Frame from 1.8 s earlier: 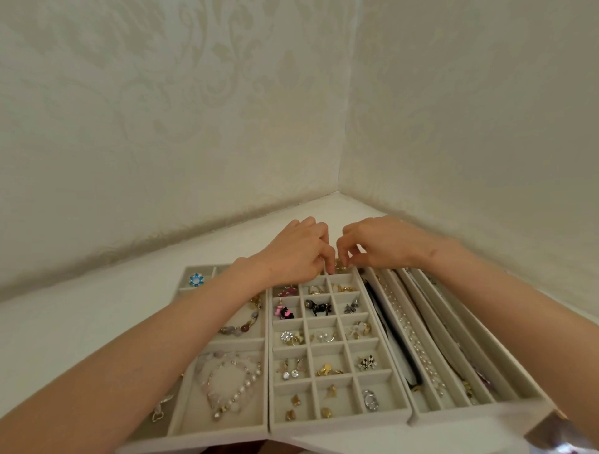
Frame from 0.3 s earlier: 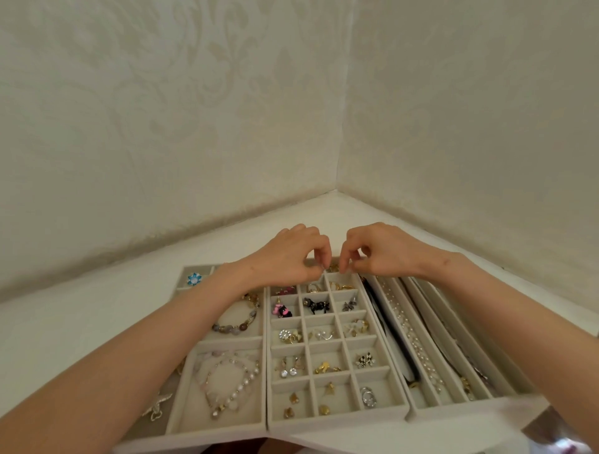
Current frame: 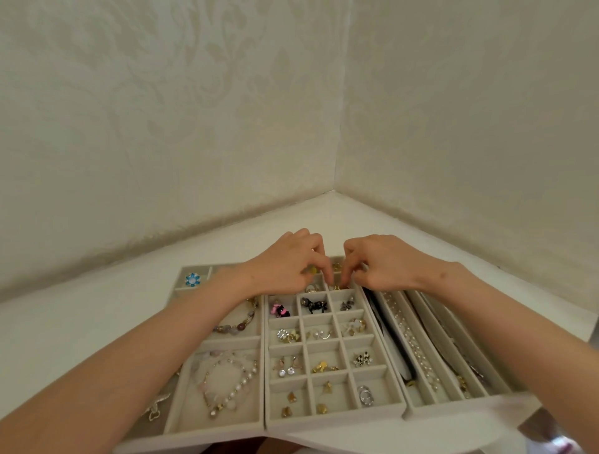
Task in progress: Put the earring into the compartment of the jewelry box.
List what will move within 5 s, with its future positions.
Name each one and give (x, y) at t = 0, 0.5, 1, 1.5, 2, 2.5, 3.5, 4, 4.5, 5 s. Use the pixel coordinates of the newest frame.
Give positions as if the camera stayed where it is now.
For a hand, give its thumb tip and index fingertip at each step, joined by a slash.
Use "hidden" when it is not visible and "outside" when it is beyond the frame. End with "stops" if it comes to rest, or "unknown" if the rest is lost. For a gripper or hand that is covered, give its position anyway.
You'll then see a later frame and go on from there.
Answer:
left hand: (310, 271)/(337, 281) (311, 272)/(338, 278) (308, 261)/(330, 267) (304, 259)/(326, 264) (307, 260)/(326, 266) (307, 261)/(325, 267) (305, 262)/(323, 268) (285, 266)/(314, 284) (286, 270)/(309, 283) (285, 270)/(307, 282)
right hand: (353, 275)/(339, 285) (356, 265)/(340, 277) (344, 273)/(335, 280) (336, 275)/(331, 277) (336, 273)/(336, 273) (336, 278)/(336, 276) (343, 272)/(339, 273) (342, 270)/(333, 276) (307, 275)/(304, 277) (318, 272)/(310, 280)

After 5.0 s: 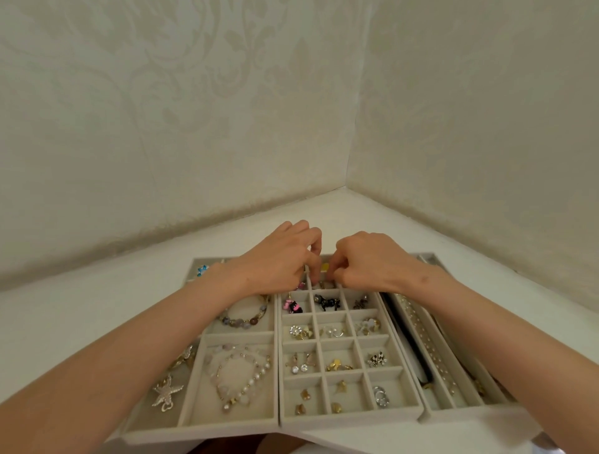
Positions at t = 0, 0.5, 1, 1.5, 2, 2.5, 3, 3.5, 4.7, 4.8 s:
pink and black bow earring: (290, 304) (290, 304) (290, 304) (290, 304) (290, 304) (292, 306) (311, 286) (326, 280) stops
left hand: (298, 265)/(320, 278) (295, 267)/(293, 266) (291, 271)/(294, 275) (291, 256)/(289, 264) (290, 279)/(283, 275) (287, 282)/(286, 281) (298, 300)/(291, 292) (301, 294)/(298, 295) (303, 295)/(305, 300) (301, 294)/(304, 299)
right hand: (332, 269)/(323, 277) (306, 270)/(300, 270) (299, 267)/(296, 268) (298, 268)/(294, 269) (295, 285)/(298, 280) (285, 307)/(292, 303) (300, 281)/(313, 278) (321, 275)/(320, 265) (320, 272)/(311, 271) (320, 274)/(312, 271)

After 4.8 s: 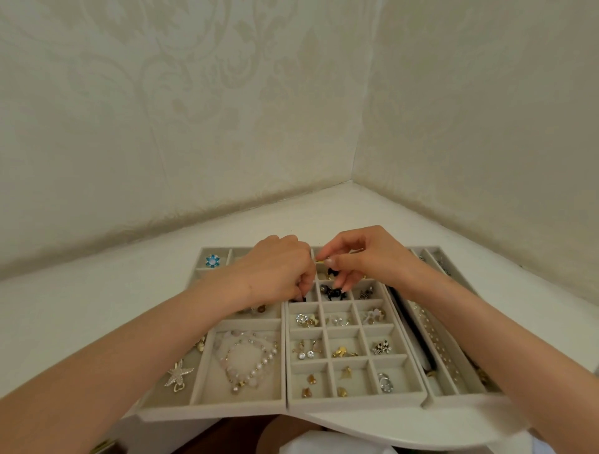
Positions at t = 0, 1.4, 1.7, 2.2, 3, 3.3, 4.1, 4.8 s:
pink and black bow earring: (332, 271) (319, 275) (319, 274) (322, 273) (325, 271) (322, 273) (297, 295) (308, 297)
left hand: (307, 284)/(310, 289) (312, 286)/(309, 284) (311, 278)/(314, 280) (312, 281)/(320, 286) (311, 287)/(306, 284) (310, 289)/(305, 284) (278, 273)/(303, 287) (276, 276)/(315, 292)
right hand: (326, 265)/(318, 262) (317, 270)/(312, 261) (317, 268)/(312, 261) (317, 267)/(313, 260) (321, 266)/(321, 257) (320, 268)/(320, 261) (296, 299)/(299, 291) (300, 285)/(305, 286)

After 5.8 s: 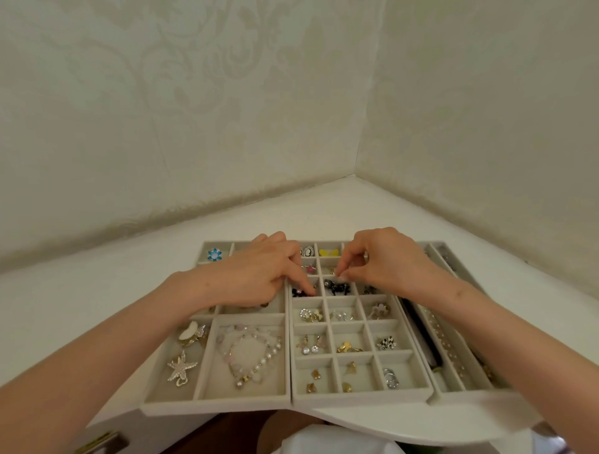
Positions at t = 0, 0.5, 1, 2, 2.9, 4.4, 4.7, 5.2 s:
black bow earring: (343, 288) hidden hidden (349, 282) (364, 260) (368, 254) stops
left hand: (285, 270)/(324, 284) (285, 269)/(324, 279) (295, 269)/(319, 280) (335, 283)/(331, 277) (346, 275)/(337, 275) (330, 271)/(341, 274) (348, 263)/(351, 263) (338, 268)/(340, 268)
right hand: (334, 276)/(334, 273) (324, 283)/(327, 280) (326, 280)/(326, 282) (339, 275)/(343, 275) (364, 253)/(361, 250) (365, 247)/(362, 245) stops

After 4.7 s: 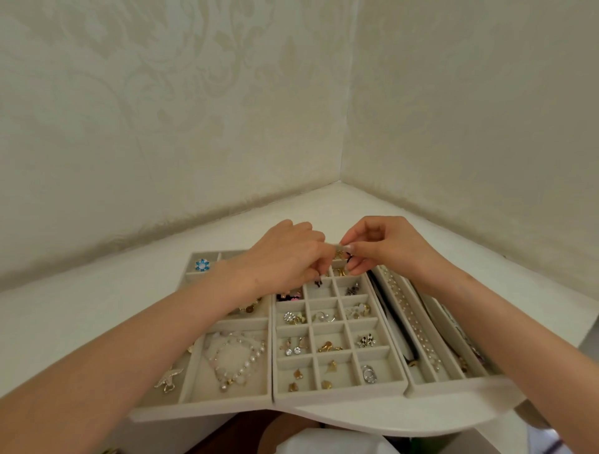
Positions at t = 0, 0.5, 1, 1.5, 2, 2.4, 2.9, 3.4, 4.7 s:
black bow earring: (348, 256) (349, 257) (350, 259) (348, 264) (333, 275) (325, 289) (322, 292) (323, 294) (327, 293)
left hand: (328, 266)/(331, 266) (319, 271)/(321, 272) (320, 280)/(326, 284) (317, 276)/(323, 282) (305, 262)/(311, 266) (309, 273)/(312, 278) (312, 275)/(318, 279) stops
right hand: (345, 250)/(343, 248) (347, 252)/(343, 249) (349, 254)/(345, 251) (345, 256)/(339, 253) (330, 271)/(327, 266) (315, 282)/(318, 279) (314, 286)/(320, 287) (309, 277)/(331, 287) (326, 276)/(325, 274)

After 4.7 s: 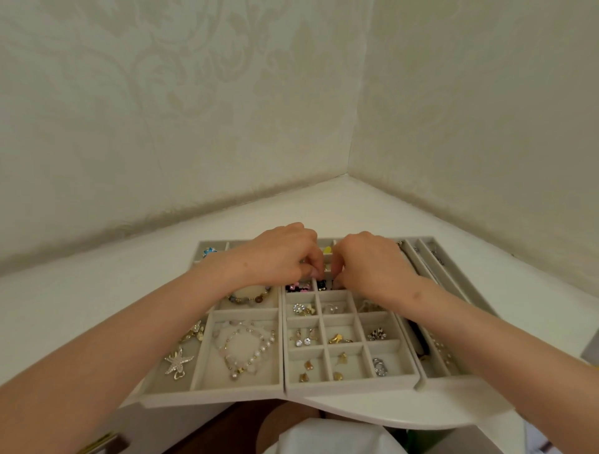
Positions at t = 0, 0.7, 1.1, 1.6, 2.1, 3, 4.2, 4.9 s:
black bow earring: (336, 286) (335, 285) (337, 285) (335, 283) (335, 285) (334, 265) (333, 286) (333, 287)
left hand: (320, 267)/(325, 273) (323, 263)/(325, 264) (325, 260)/(325, 263) (326, 259)/(326, 261) (328, 260)/(328, 262) (333, 252)/(334, 252) (343, 273)/(342, 275) (343, 274)/(342, 277)
right hand: (336, 268)/(334, 266) (341, 263)/(333, 262) (338, 265)/(333, 263) (336, 262)/(335, 268) (332, 267)/(334, 262) (327, 258)/(337, 258) (352, 237)/(353, 240) (352, 237)/(352, 241)

